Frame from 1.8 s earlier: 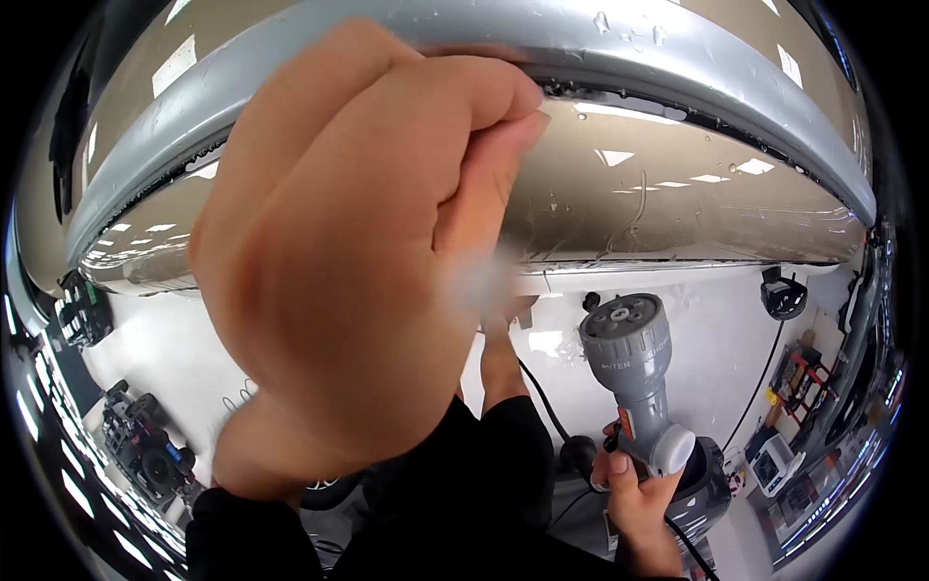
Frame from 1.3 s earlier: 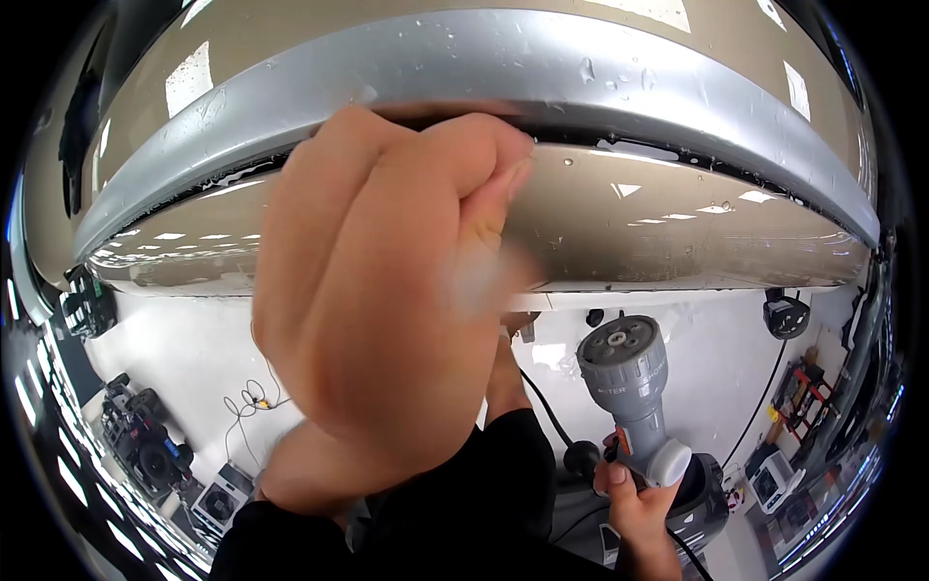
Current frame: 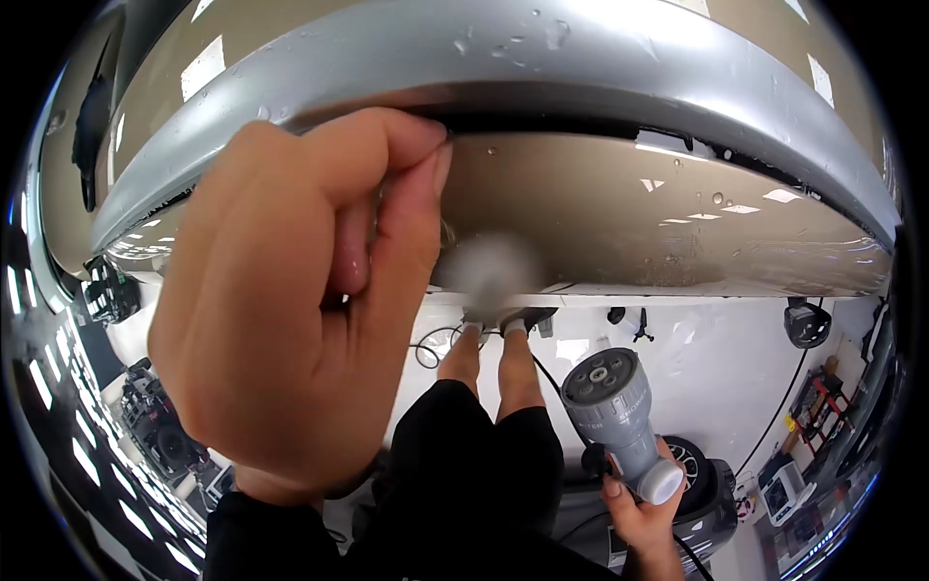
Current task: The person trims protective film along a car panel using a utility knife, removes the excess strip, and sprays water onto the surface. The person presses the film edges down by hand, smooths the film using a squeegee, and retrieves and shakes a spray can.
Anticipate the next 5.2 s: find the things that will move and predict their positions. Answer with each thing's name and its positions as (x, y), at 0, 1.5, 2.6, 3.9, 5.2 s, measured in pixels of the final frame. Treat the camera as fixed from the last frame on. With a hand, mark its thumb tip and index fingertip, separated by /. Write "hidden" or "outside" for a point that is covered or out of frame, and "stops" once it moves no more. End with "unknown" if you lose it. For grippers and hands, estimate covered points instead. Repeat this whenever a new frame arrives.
gray hose spray nozzle: (621, 428) (585, 440) (545, 464) (533, 468) (519, 470)
left hand: (400, 160)/(412, 154) (386, 152)/(378, 143) (309, 248)/(321, 257) (309, 240)/(327, 251) (329, 224)/(327, 229)
right hand: (596, 484)/(620, 459) (575, 489)/(599, 469) (541, 505)/(571, 479) (547, 502)/(572, 482) (536, 503)/(562, 483)

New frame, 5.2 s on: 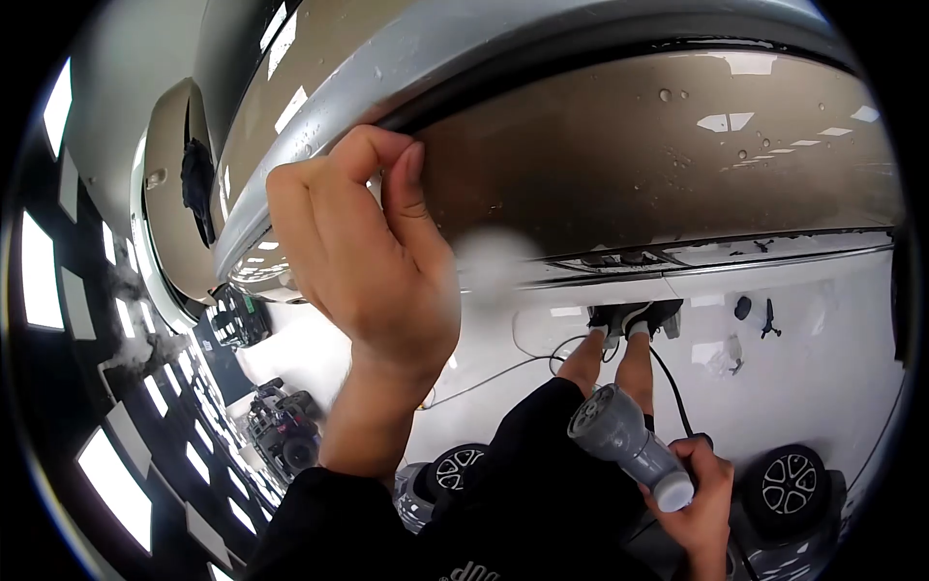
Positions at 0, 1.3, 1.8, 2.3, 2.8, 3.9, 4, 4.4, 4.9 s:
gray hose spray nozzle: (630, 446) (620, 454) (614, 450) (601, 461) (570, 486) (689, 422) (689, 420) (671, 407) (661, 406)
clear protective film: (610, 145) (610, 145) (610, 145) (610, 145) (556, 142) (559, 132) (564, 131) (570, 126) (558, 138)
left hand: (401, 143)/(400, 147) (403, 163)/(389, 154) (408, 174)/(396, 144) (378, 170)/(363, 158) (387, 184)/(369, 160) (422, 228)/(410, 190) (426, 230)/(410, 184) (416, 222)/(399, 172) (409, 227)/(397, 175)
right hand: (644, 485)/(673, 462) (632, 490)/(662, 465) (628, 487)/(657, 461) (613, 494)/(641, 464) (605, 510)/(615, 480) (638, 470)/(665, 474) (635, 466)/(662, 476) (622, 457)/(645, 464) (616, 452)/(639, 462)

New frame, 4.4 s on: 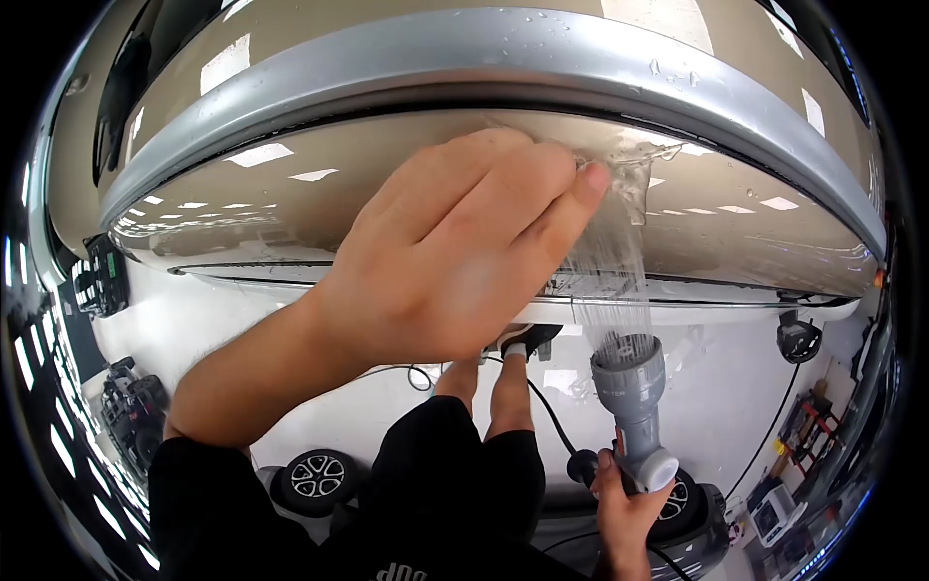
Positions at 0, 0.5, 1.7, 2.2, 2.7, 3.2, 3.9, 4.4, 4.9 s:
gray hose spray nozzle: (634, 413) (623, 412) (604, 419) (602, 420) (587, 422) (622, 417) (607, 425) (608, 426) (602, 434)
clear protective film: (610, 171) (603, 179) (588, 183) (587, 187) (586, 185) (605, 182) (625, 185) (590, 206) (590, 206)
left hand: (521, 217)/(591, 169) (515, 220)/(579, 169) (517, 219)/(566, 174) (525, 213)/(572, 184) (524, 198)/(565, 167) (554, 176)/(577, 157) (572, 155)/(583, 151) (529, 158)/(537, 127) (554, 163)/(557, 160)
right hand: (597, 457)/(613, 461) (589, 454)/(606, 460) (570, 461)/(594, 465) (570, 461)/(593, 462) (557, 459)/(585, 455) (578, 452)/(592, 459) (565, 457)/(584, 464) (573, 459)/(593, 465) (569, 465)/(590, 468)

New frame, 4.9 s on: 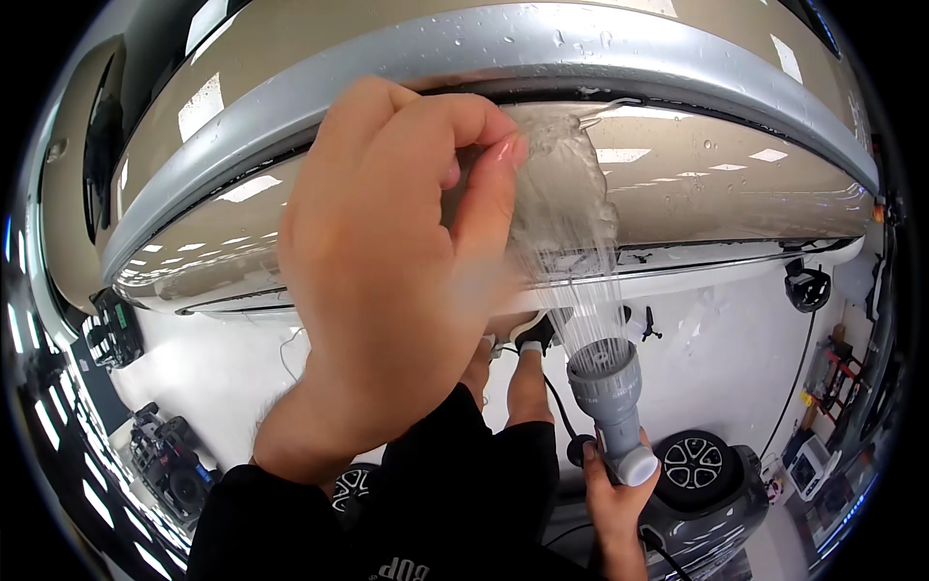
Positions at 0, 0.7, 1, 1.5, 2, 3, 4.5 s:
gray hose spray nozzle: (613, 411) (606, 411) (605, 405) (638, 414) (603, 426) (626, 509) hidden
left hand: (491, 149)/(490, 145) (497, 147)/(502, 62) (489, 132)/(500, 85) (549, 142)/(565, 135) (582, 144)/(608, 121) (639, 577)/(639, 567) (107, 520)/(143, 526)
right hand: (582, 447)/(605, 447) (577, 447)/(601, 440) (571, 440)/(595, 434) (590, 448)/(608, 446) (574, 459)/(600, 450) outside (566, 489)/(569, 485)

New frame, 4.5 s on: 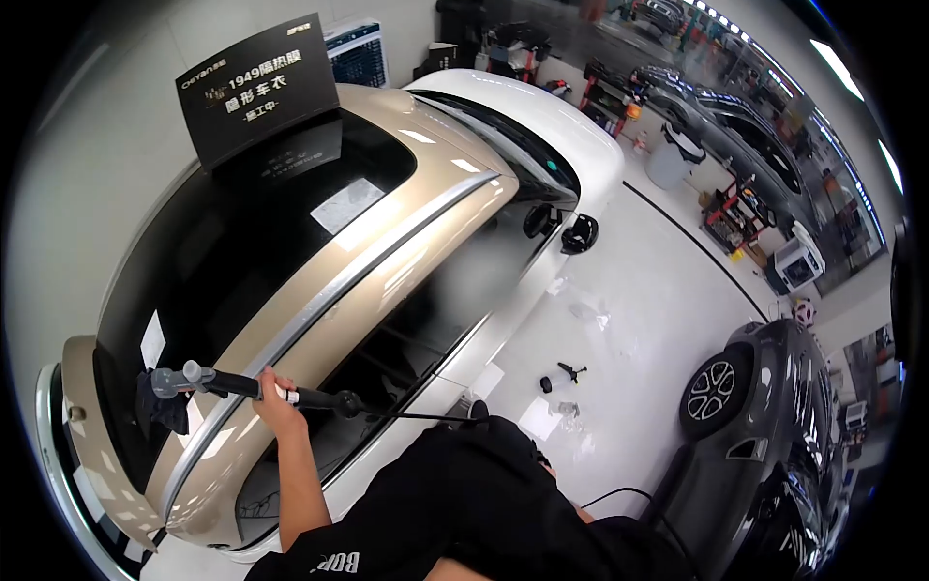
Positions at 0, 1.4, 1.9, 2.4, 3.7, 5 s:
gray hose spray nozzle: (203, 381) (212, 359) (232, 370) (233, 371) (595, 423) (616, 470)
green squeegee: hidden (401, 313) (385, 323) (395, 246) hidden hidden
left hand: (266, 369)/(272, 379) (265, 362)/(259, 350) (255, 374)/(246, 356) (253, 374)/(244, 356) (327, 323)/(322, 309) (322, 314)/(321, 309)
right hand: (532, 464)/(535, 462) (377, 302)/(380, 307) (356, 309)/(360, 315) (363, 258)/(367, 246) (600, 435)/(591, 425) (609, 468)/(603, 470)

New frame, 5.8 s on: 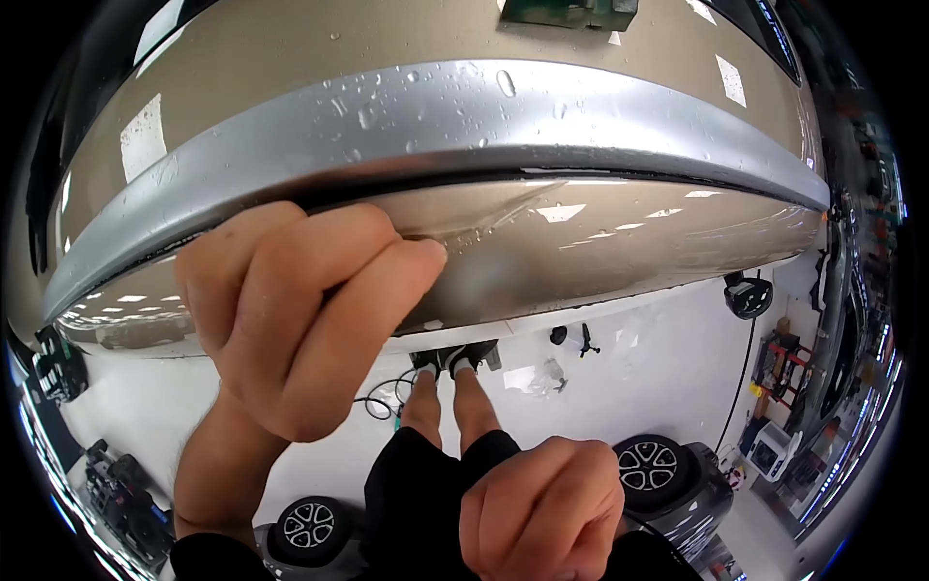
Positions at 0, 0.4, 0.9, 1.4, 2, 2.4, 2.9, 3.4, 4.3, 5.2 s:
clear protective film: (472, 240) (461, 249) (462, 256) (481, 256) (458, 256) (433, 265) (443, 262) (433, 254) (432, 255) (447, 278)
left hand: (389, 251)/(416, 253) (386, 262)/(427, 248) (390, 272)/(431, 246) (392, 265)/(429, 236) (384, 282)/(413, 267) (343, 312)/(360, 298) (347, 303)/(365, 297) (344, 293)/(354, 287) (357, 300)/(379, 288) (365, 325)/(390, 327)
right hand: outside outside (599, 369)/(553, 359) (557, 261)/(510, 231) (553, 264)/(497, 242) (499, 291)/(435, 273) (516, 306)/(446, 274) (478, 302)/(408, 264) (500, 257)/(439, 241) (487, 336)/(448, 308)

